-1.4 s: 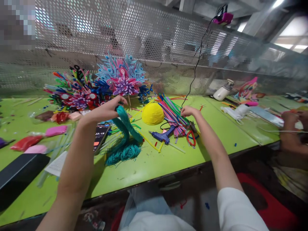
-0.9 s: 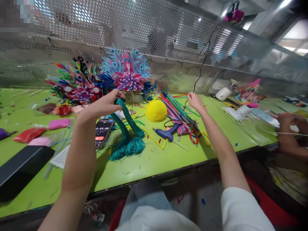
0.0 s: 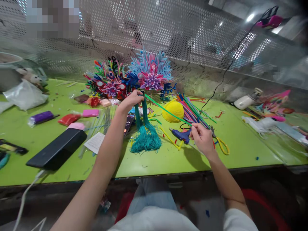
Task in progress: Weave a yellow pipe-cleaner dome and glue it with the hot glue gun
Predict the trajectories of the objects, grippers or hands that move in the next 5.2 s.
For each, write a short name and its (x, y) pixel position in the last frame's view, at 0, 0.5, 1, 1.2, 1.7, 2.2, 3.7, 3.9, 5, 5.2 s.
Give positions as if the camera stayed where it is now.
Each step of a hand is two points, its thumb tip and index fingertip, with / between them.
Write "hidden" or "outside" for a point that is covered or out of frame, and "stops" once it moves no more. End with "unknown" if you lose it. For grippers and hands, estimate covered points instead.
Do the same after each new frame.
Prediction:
green pipe cleaner: (168, 112) (162, 118) (159, 111) (159, 109) (161, 105) (153, 88) (132, 98) (131, 98) (134, 97) (121, 94)
left hand: (143, 101)/(142, 95) (145, 103)/(148, 97) (151, 107)/(156, 102) (150, 107)/(156, 99) (156, 107)/(157, 108) (161, 109)/(158, 113) (145, 119)/(150, 122) (144, 120)/(149, 122) (143, 119)/(146, 126) (138, 118)/(139, 126)
right hand: (191, 127)/(189, 129) (176, 128)/(174, 129) (159, 112)/(158, 112) (159, 110)/(159, 111) (162, 105)/(162, 107) (158, 112)/(157, 106) (146, 114)/(141, 115) (148, 116)/(144, 116) (151, 119)/(148, 121) (149, 122)/(147, 123)

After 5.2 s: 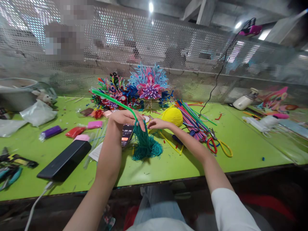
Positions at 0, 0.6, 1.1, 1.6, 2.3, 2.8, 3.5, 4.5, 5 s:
teal yarn bundle: (145, 141) (145, 141) (146, 140) (145, 141) (145, 139) (145, 140) (148, 137) stops
green pipe cleaner: (121, 105) (127, 105) (142, 106) (147, 124) (144, 107) (144, 103) (159, 96) (160, 88) (160, 87)
left hand: (137, 125)/(139, 133) (141, 123)/(144, 129) (146, 118)/(151, 116) (146, 122)/(148, 123) (146, 118)/(154, 109) (144, 119)/(147, 116) (152, 112)/(155, 108) (152, 105)/(147, 96) (141, 89)/(154, 97)
right hand: (150, 128)/(148, 130) (141, 129)/(139, 126) (146, 118)/(145, 119) (152, 108)/(148, 109) (158, 101)/(154, 101) (167, 97)/(165, 97) (148, 101)/(152, 103) (144, 91)/(148, 95) (144, 91)/(148, 95)

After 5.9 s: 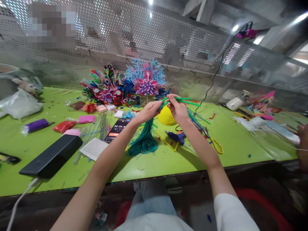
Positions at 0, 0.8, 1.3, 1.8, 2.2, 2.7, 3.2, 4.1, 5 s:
teal yarn bundle: (145, 135) (146, 138) (145, 138) (143, 139) (146, 139) (147, 135) (147, 133) (146, 129) (144, 130)
green pipe cleaner: (180, 101) (173, 98) (179, 101) (172, 118) (181, 122) (171, 108) (163, 87) (147, 72) (148, 71)
left hand: (165, 100)/(159, 109) (165, 102)/(157, 110) (168, 108)/(157, 117) (165, 109)/(159, 114) (165, 113)/(159, 117) (156, 92)/(156, 106) (152, 88)/(153, 103) (146, 102)/(147, 99) (147, 97)/(144, 96)
right hand: (169, 94)/(168, 96) (167, 110)/(158, 110) (168, 110)/(162, 113) (166, 111)/(167, 114) (161, 112)/(167, 119) (158, 106)/(160, 104) (148, 102)/(154, 98) (147, 90)/(150, 91) (146, 89)/(149, 90)

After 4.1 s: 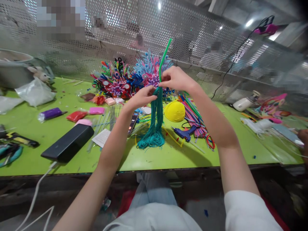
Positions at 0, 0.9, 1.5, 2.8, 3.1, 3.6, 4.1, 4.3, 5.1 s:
teal yarn bundle: (155, 124) (153, 124) (152, 124) (169, 77) (181, 71) (195, 82) (169, 81) (150, 109) (151, 114)
green pipe cleaner: (161, 66) (162, 66) (162, 66) (208, 20) (226, 15) (229, 21) (185, 32) (165, 61) (175, 77)
left hand: (156, 97)/(158, 94) (158, 92)/(155, 91) (154, 94)/(152, 93) (159, 104)/(153, 109) (160, 112)/(156, 114) (152, 121)/(153, 120) (149, 84)/(151, 87) (143, 76)/(150, 82) (166, 101)/(163, 101)
right hand: (159, 85)/(162, 86) (158, 84)/(161, 86) (158, 86)/(161, 87) (200, 21)/(203, 27) (224, 10)/(228, 17) (222, 22)/(227, 26) (178, 35)/(186, 39) (156, 72)/(163, 76) (166, 80)/(167, 85)

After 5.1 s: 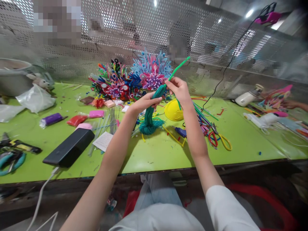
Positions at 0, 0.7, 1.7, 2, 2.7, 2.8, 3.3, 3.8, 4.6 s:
teal yarn bundle: (150, 114) (157, 116) (154, 114) (152, 113) (153, 116) (153, 117) (151, 119) (150, 118) (139, 99)
green pipe cleaner: (172, 75) (167, 77) (154, 88) (158, 86) (149, 84) (146, 85) (152, 84) (147, 73) (94, 37)
left hand: (164, 101)/(162, 100) (162, 99)/(160, 92) (143, 83)/(148, 87) (150, 89)/(152, 91) (156, 95)/(155, 89) (157, 99)/(158, 91) (160, 100)/(160, 101) (156, 83)/(151, 97) (111, 53)/(114, 71)
right hand: (163, 79)/(165, 84) (157, 87)/(160, 90) (160, 86)/(161, 83) (162, 85)/(161, 82) (158, 89)/(158, 87) (156, 92)/(156, 90) (159, 99)/(159, 97) (159, 101)/(160, 81) (152, 110)/(152, 109)

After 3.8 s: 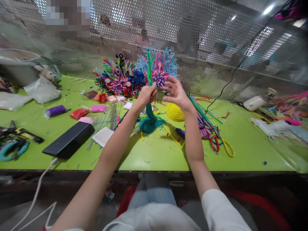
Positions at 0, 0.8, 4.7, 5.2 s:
teal yarn bundle: (150, 117) (139, 96) hidden (96, 106)
green pipe cleaner: (150, 69) (94, 28) hidden (83, 86)
left hand: (158, 81)/(153, 95) (112, 46)/(114, 66) unknown
right hand: (160, 100)/(162, 79) (152, 109)/(153, 108) (162, 119)/(161, 121) (159, 109)/(158, 113)

